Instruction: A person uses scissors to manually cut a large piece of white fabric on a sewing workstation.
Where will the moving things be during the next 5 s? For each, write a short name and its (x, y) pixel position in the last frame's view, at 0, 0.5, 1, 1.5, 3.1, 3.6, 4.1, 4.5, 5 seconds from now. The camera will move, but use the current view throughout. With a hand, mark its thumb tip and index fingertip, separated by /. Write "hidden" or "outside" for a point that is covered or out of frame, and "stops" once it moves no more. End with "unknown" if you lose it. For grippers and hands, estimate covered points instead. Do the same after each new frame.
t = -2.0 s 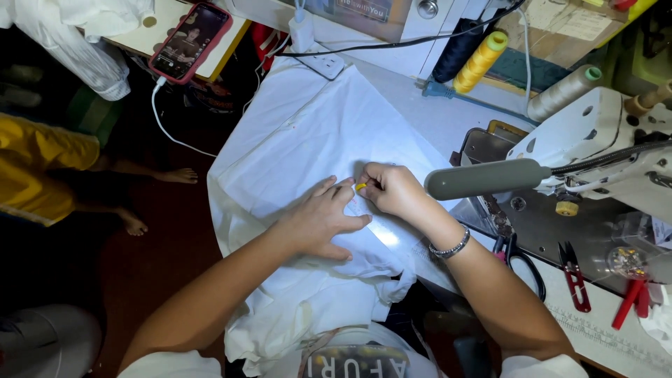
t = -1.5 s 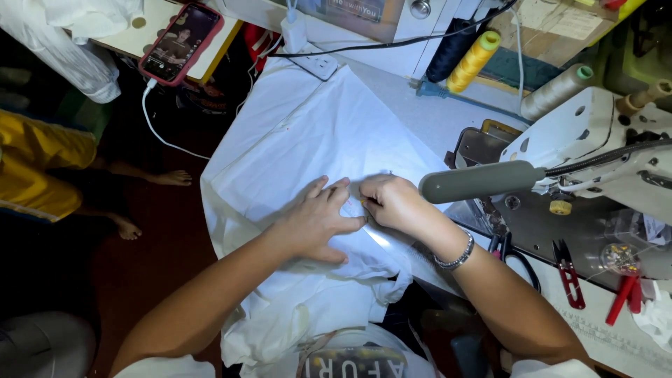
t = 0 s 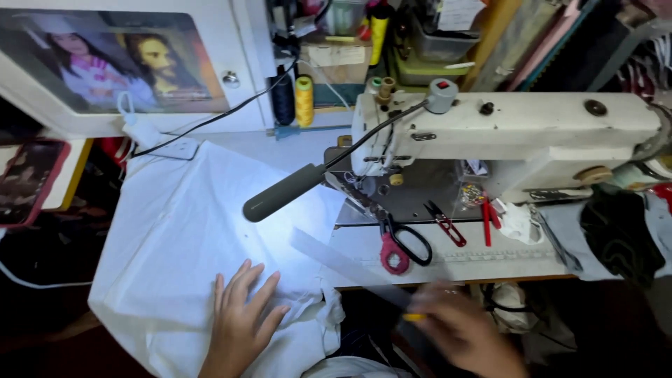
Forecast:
large scissors with pink and black handles: (382, 220) (382, 220) (382, 220) (382, 220) hidden (398, 255) (406, 298) (391, 303) (375, 300)
large white fabric: (215, 257) (215, 257) (215, 257) (215, 257) (215, 257) (211, 273) (217, 266) (215, 267) (214, 270)
yellow tailor's chalk: (414, 316) (526, 272) (494, 223) (411, 202) stops
clear plastic ruler: (373, 286) (508, 241) hidden hidden hidden hidden hidden hidden hidden
left hand: (284, 308)/(277, 279) (286, 325)/(280, 303) (290, 332)/(281, 311) (285, 333)/(280, 317) (191, 253)/(166, 238) (302, 302)/(293, 297) (299, 289)/(309, 285) (303, 288)/(307, 292) (304, 290)/(306, 300)
right hand: (422, 320)/(417, 310) (528, 278)/(530, 270) (495, 228)/(501, 223) (420, 219)/(418, 208) unknown

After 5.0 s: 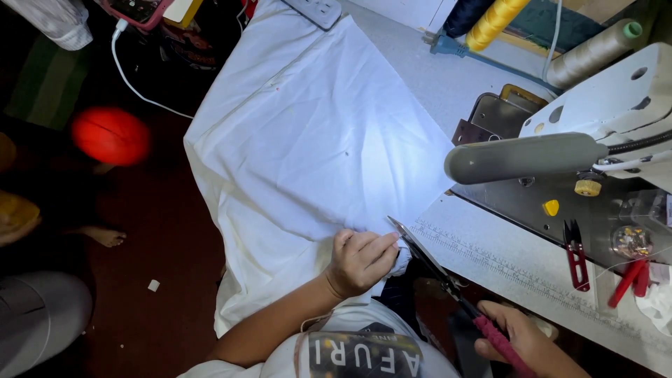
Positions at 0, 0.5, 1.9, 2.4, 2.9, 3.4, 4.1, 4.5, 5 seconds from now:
large scissors with pink and black handles: (454, 288) (454, 288) (452, 284) (446, 280) (443, 280) (440, 278) (428, 272) (427, 272) (415, 254)
left hand: (394, 243)/(390, 253) (394, 243)/(391, 253) (398, 248)/(398, 251) (398, 250)/(398, 254) (396, 251)/(398, 256) (397, 254)/(397, 257) (395, 258)/(396, 260) (395, 260)/(396, 261) (391, 263)/(395, 262)
right hand: (465, 339)/(488, 339) (467, 338)/(485, 338) (461, 335)/(484, 338) (452, 322)/(472, 327) (451, 326)/(476, 330) (447, 325)/(469, 327) (433, 314)/(455, 317) (432, 315)/(452, 319) (422, 301)/(447, 302)

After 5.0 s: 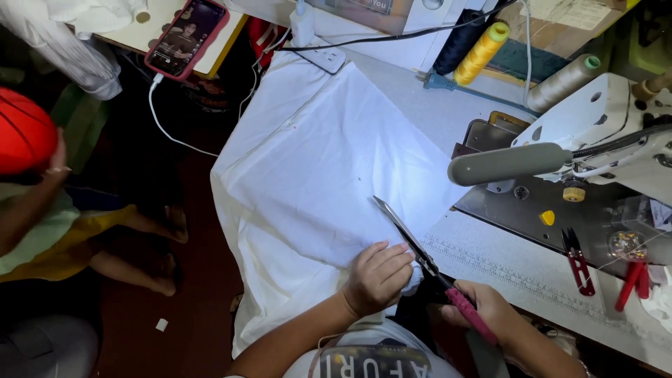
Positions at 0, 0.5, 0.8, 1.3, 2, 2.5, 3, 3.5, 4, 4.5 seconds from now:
large scissors with pink and black handles: (427, 264) (428, 265) (428, 265) (423, 253) (422, 255) (421, 253) (419, 248) (420, 249) (418, 244) (411, 236)
left hand: (408, 269)/(411, 269) (406, 269)/(410, 271) (407, 268)/(411, 270) (400, 266)/(410, 265) (400, 269)/(410, 269) (398, 273)/(409, 272) (400, 274)/(410, 273) (406, 276)/(410, 273) (362, 215)/(332, 178) (363, 216)/(327, 177)
right hand: (438, 310)/(462, 311) (438, 308)/(463, 313) (439, 310)/(461, 313) (436, 293)/(456, 295) (433, 296)/(459, 299) (433, 292)/(453, 296) (428, 283)/(446, 288) (429, 284)/(451, 288) (428, 277)/(451, 281) (424, 267)/(448, 270)

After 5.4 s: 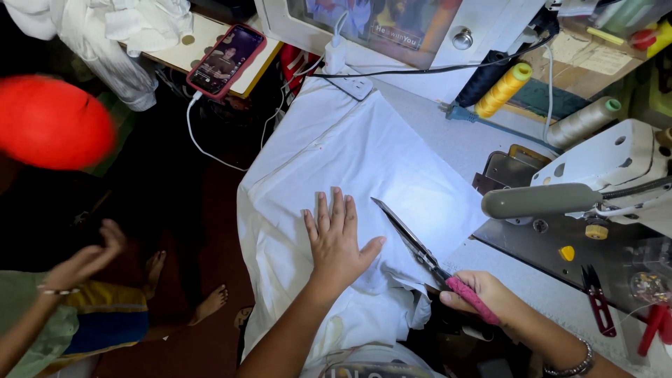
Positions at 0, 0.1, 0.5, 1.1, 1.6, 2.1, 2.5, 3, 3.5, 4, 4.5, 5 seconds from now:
large scissors with pink and black handles: (428, 260) (427, 258) (421, 256) (419, 253) (419, 253) (413, 245) (413, 244) (412, 246) (426, 266) (475, 201) (472, 142) (467, 129)
left hand: (383, 239)/(349, 197) (383, 239)/(349, 198) (383, 239)/(349, 197) (383, 240)/(350, 198) (383, 240)/(349, 198) (383, 240)/(349, 197) (384, 240)/(349, 197) (384, 241)/(349, 197) (383, 241)/(349, 199) (384, 239)/(351, 197) (384, 241)/(351, 199) (386, 252)/(354, 211)
right hand: (438, 296)/(464, 299) (439, 290)/(460, 296) (436, 286)/(454, 294) (429, 285)/(454, 291) (427, 285)/(455, 289) (422, 273)/(447, 281) (421, 273)/(448, 280) (418, 273)/(448, 281) (437, 291)/(458, 300) (490, 238)/(496, 237) (482, 168)/(486, 159) (437, 149)/(436, 131)

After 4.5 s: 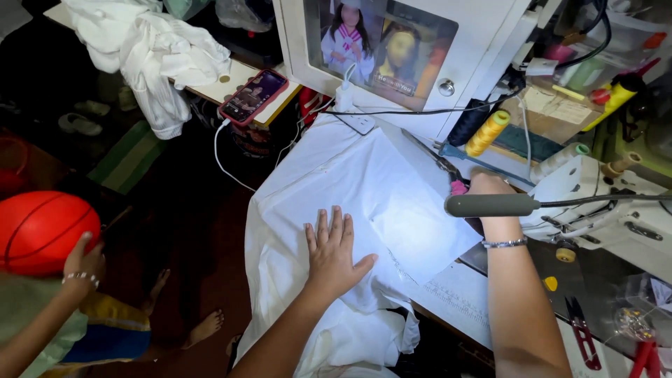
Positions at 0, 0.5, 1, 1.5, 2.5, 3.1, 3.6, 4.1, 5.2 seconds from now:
large scissors with pink and black handles: (452, 170) (445, 157) (445, 157) (445, 157) (445, 157) (445, 157) (446, 165) (450, 185) (412, 189)
large white fabric: (346, 236) (340, 242) (344, 246) (360, 241) (363, 238) (354, 240) stops
left hand: (375, 258)/(348, 218) (377, 268)/(350, 229) (357, 259)/(344, 229) (318, 136)/(321, 120) (337, 141)/(330, 121) (354, 255)/(343, 229) (350, 255)/(340, 229) (345, 252)/(340, 237) (360, 130)/(341, 107)
right hand: (466, 198)/(471, 190) (426, 178)/(426, 164) (386, 222)/(392, 194) (412, 254)/(420, 224) (410, 249)/(419, 221) (437, 212)/(445, 194) (455, 196)/(465, 184) (465, 209)/(471, 221) (425, 230)/(428, 224)

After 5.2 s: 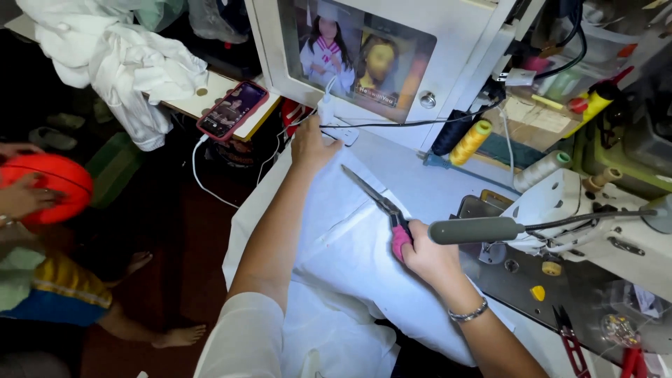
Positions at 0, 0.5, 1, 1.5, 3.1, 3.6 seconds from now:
large scissors with pink and black handles: (391, 208) (391, 198) (399, 190) (399, 194) (438, 364) (416, 347)
left hand: (340, 144)/(319, 120) (344, 137)/(298, 87) (340, 157)/(306, 95) (344, 149)/(304, 98) (363, 293)/(369, 297) (361, 294)/(369, 303)
right hand: (408, 245)/(411, 238) (406, 234)/(408, 232) (414, 226)/(414, 219) (412, 233)/(413, 224) outside outside

